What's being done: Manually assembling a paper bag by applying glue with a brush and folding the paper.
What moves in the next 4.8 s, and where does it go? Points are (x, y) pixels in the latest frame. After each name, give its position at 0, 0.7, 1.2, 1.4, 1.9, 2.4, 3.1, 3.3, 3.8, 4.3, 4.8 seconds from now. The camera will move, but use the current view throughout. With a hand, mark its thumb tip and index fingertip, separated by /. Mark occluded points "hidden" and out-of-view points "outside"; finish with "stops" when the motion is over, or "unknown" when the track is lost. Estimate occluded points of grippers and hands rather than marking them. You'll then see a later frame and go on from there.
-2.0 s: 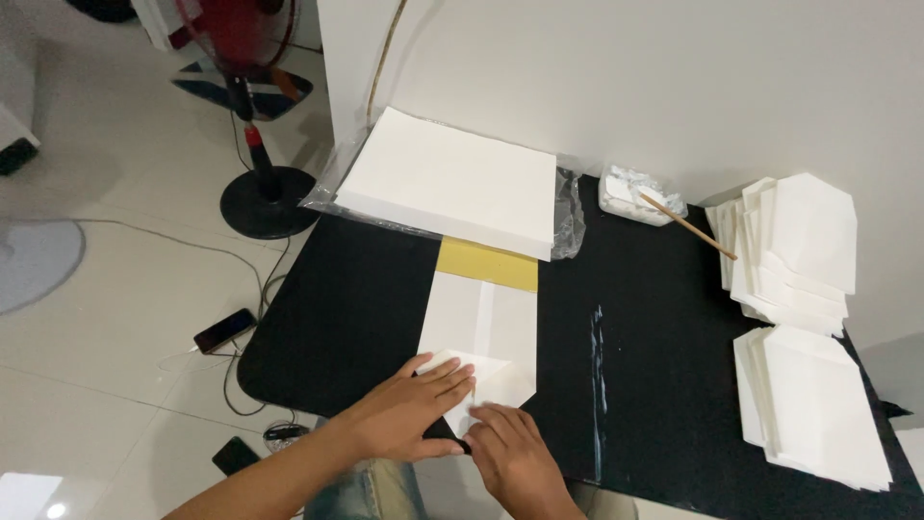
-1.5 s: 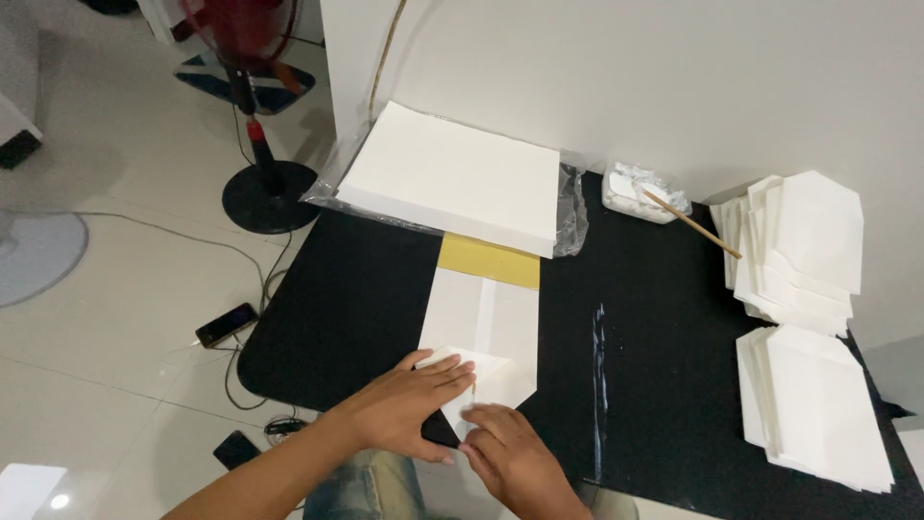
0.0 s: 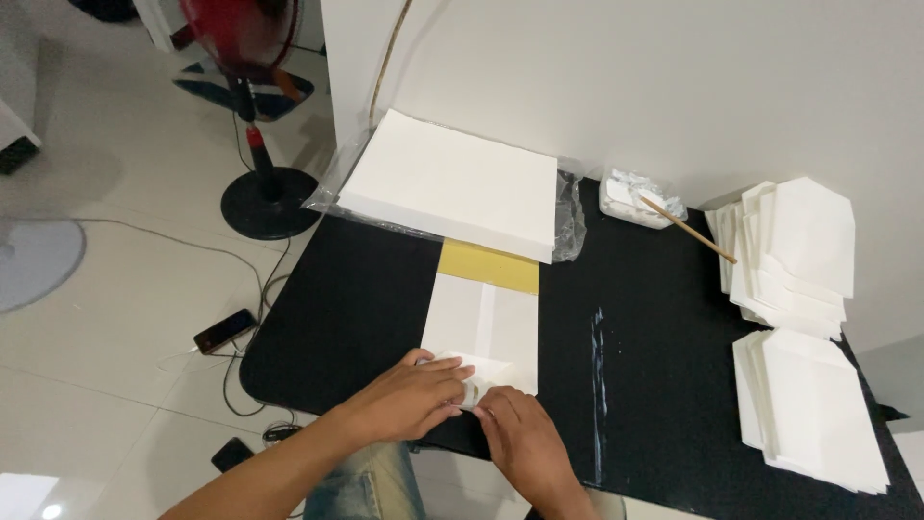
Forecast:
white paper bag: (482, 342) (482, 341) (483, 340) (482, 345) (489, 355) (490, 346) (497, 328) (502, 311) (493, 329) (490, 343) (492, 342)
wooden glue brush: (687, 230) (687, 230) (687, 230) (687, 230) (687, 230) (687, 230) (691, 213) (703, 201) (722, 220) (723, 317) (722, 362)
left hand: (456, 413)/(453, 407) (463, 396)/(467, 388) (472, 379)/(473, 342) (469, 387)/(466, 347) (466, 373)/(463, 347) (474, 391)/(471, 338) (476, 369)/(479, 349) (496, 355)/(484, 342) (477, 377)/(484, 349) (462, 366)/(496, 342) (486, 389)/(481, 364)
right hand: (476, 415)/(477, 411) (493, 413)/(498, 395) (482, 387)/(509, 366) (480, 388)/(507, 367) (501, 420)/(507, 370) (503, 415)/(508, 363) (697, 223)/(699, 219) (721, 213)/(712, 212) (773, 236)/(750, 239) (799, 334)/(771, 339) (806, 378)/(771, 377)

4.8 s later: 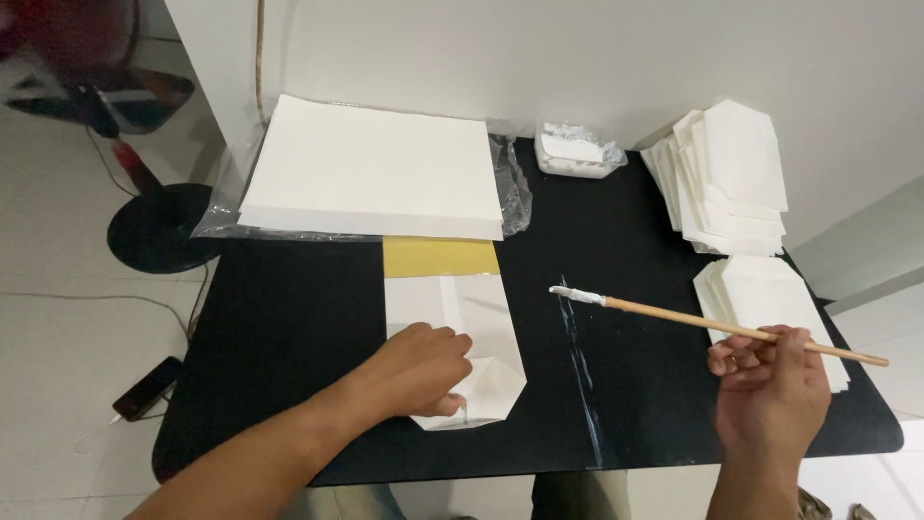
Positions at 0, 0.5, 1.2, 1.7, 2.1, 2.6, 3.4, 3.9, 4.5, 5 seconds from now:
wooden glue brush: (718, 326) (714, 325) (699, 349) (612, 364) (585, 355) (582, 341) (577, 341) (580, 351) (587, 344) (611, 359)
left hand: (463, 403)/(451, 375) (457, 393)/(446, 390) (464, 354)/(456, 363) (438, 364)/(432, 349) (434, 358)/(425, 355) (435, 355)/(426, 354) (435, 356)/(423, 355) (434, 355)/(423, 355) stops
right hand: (800, 322)/(763, 327) (796, 326)/(759, 327) (738, 346)/(738, 347) (634, 365)/(634, 362) (603, 354)/(598, 352) (600, 345)/(597, 339) (596, 346)/(595, 338) (599, 353)/(600, 354) (604, 342)/(606, 343) (624, 353)/(627, 355)

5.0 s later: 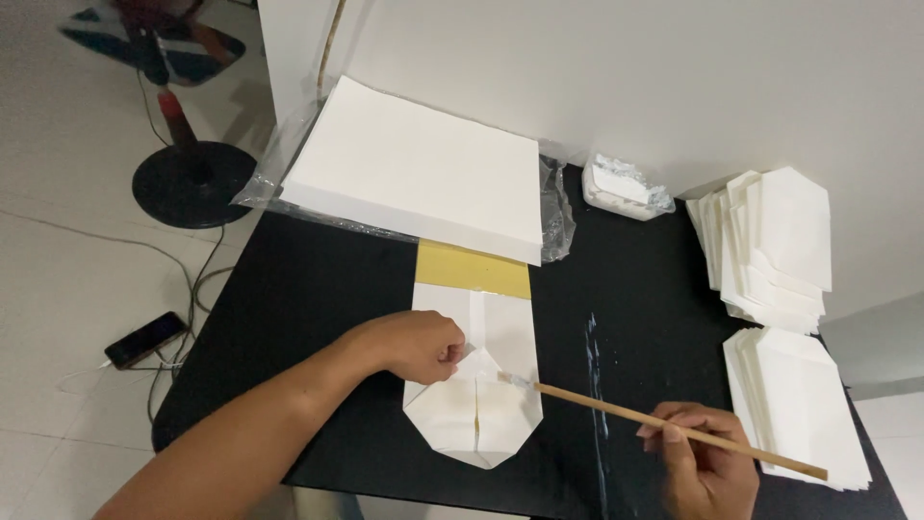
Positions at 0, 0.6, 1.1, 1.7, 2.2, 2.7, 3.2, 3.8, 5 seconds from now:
wooden glue brush: (661, 425) (611, 420) (625, 423) (608, 422) (658, 434) (662, 439) (650, 432) (646, 438) (633, 436)
left hand: (452, 370)/(446, 371) (437, 405)/(447, 371) stops
right hand: (667, 417)/(669, 419) (623, 418)/(624, 418) (636, 421)/(637, 419) (619, 419)/(620, 419) (677, 426)/(673, 430) (673, 429)/(672, 436) (658, 423)/(659, 429) (649, 420)/(650, 431) (562, 392)/(557, 398)

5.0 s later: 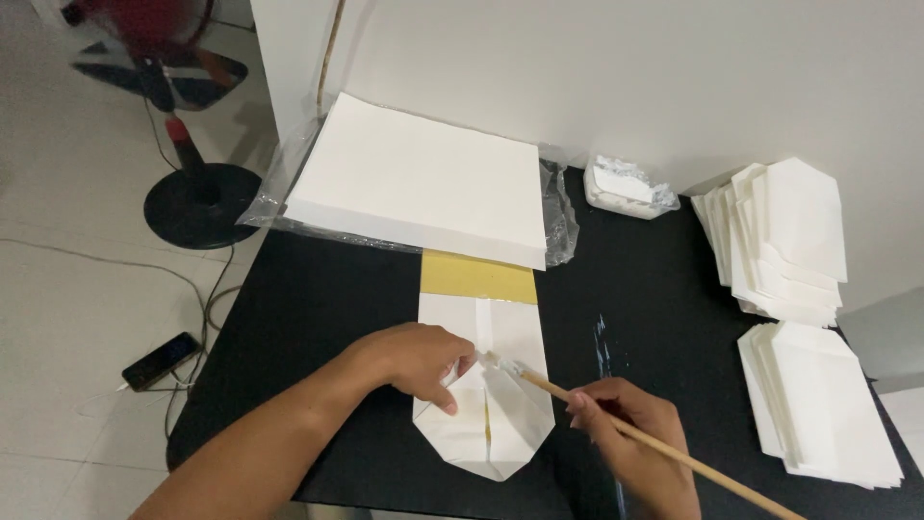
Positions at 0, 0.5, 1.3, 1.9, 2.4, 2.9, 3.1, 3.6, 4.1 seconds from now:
wooden glue brush: (645, 439) (635, 439) (610, 453) (628, 458) (620, 455) (613, 466) (624, 468) (604, 477) (596, 478)
left hand: (450, 414)/(456, 379) (451, 415)/(456, 379) (450, 414)/(449, 383) (446, 412)/(451, 383) (445, 413)/(449, 383) (450, 415)/(466, 384) (450, 416)/(468, 380) stops
right hand: (571, 396)/(566, 403) (562, 405)/(560, 407) (555, 423)/(556, 422) (551, 428)/(552, 416) (543, 421)/(543, 413) (542, 438)/(544, 428) (561, 438)/(561, 427) (524, 441)/(527, 430) (517, 439)/(520, 430)

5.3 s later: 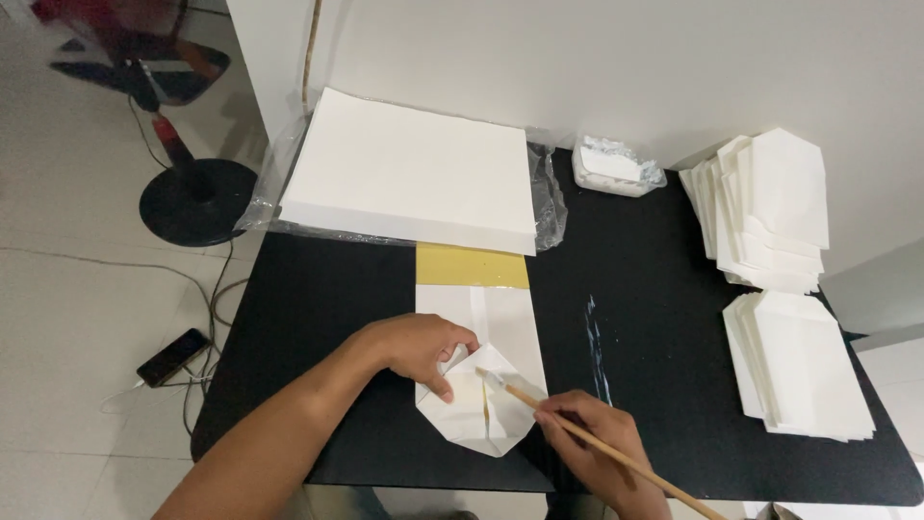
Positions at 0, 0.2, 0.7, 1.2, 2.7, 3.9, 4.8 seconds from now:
white paper bag: (481, 367) (479, 366) (480, 367) (478, 367) (481, 365) (484, 335) (479, 375)
wooden glue brush: (606, 449) (619, 448) (602, 439) (607, 435) (720, 375) (631, 187) (631, 197)
left hand: (448, 403)/(473, 356) (448, 401)/(473, 357) (448, 403)/(473, 354) (447, 404)/(476, 355) (459, 398)/(485, 374) (488, 397)/(483, 392) (462, 405)/(476, 390)
right hand: (537, 422)/(536, 411) (556, 420)/(554, 411) (537, 415)/(538, 404) (553, 420)/(553, 411) (649, 334)/(643, 326) (605, 195)/(627, 171) (527, 415)/(503, 386)

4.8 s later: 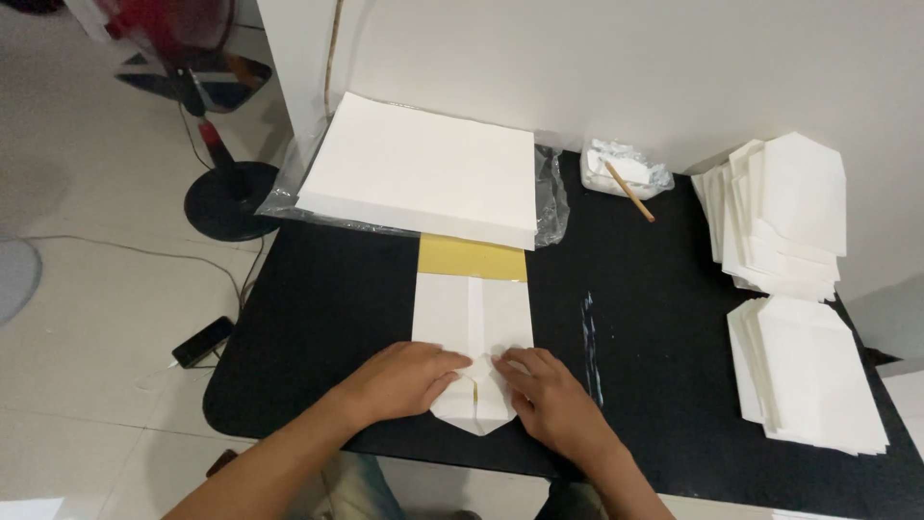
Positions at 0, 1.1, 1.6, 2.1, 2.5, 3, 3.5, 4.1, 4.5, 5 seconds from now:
wooden glue brush: (628, 191) (628, 191) (628, 191) (628, 191) (628, 191) (672, 175) (715, 270) (636, 418) (606, 408) (581, 388)
left hand: (453, 377)/(469, 366) (458, 426)/(478, 401) (471, 408)/(473, 371) (477, 391)/(472, 343) (472, 385)/(472, 362) (474, 412)/(472, 383) (473, 443)/(475, 440) (470, 452)/(463, 441) (469, 444)/(433, 384) (469, 443)/(439, 361)
right hand: (515, 392)/(493, 363) (515, 413)/(479, 389) (486, 416)/(480, 386) (514, 376)/(515, 356) (616, 229)/(651, 208) (675, 176)/(668, 173) (753, 262)/(723, 263) (632, 410)/(622, 410) (610, 403)/(608, 402) (590, 383)/(588, 384)

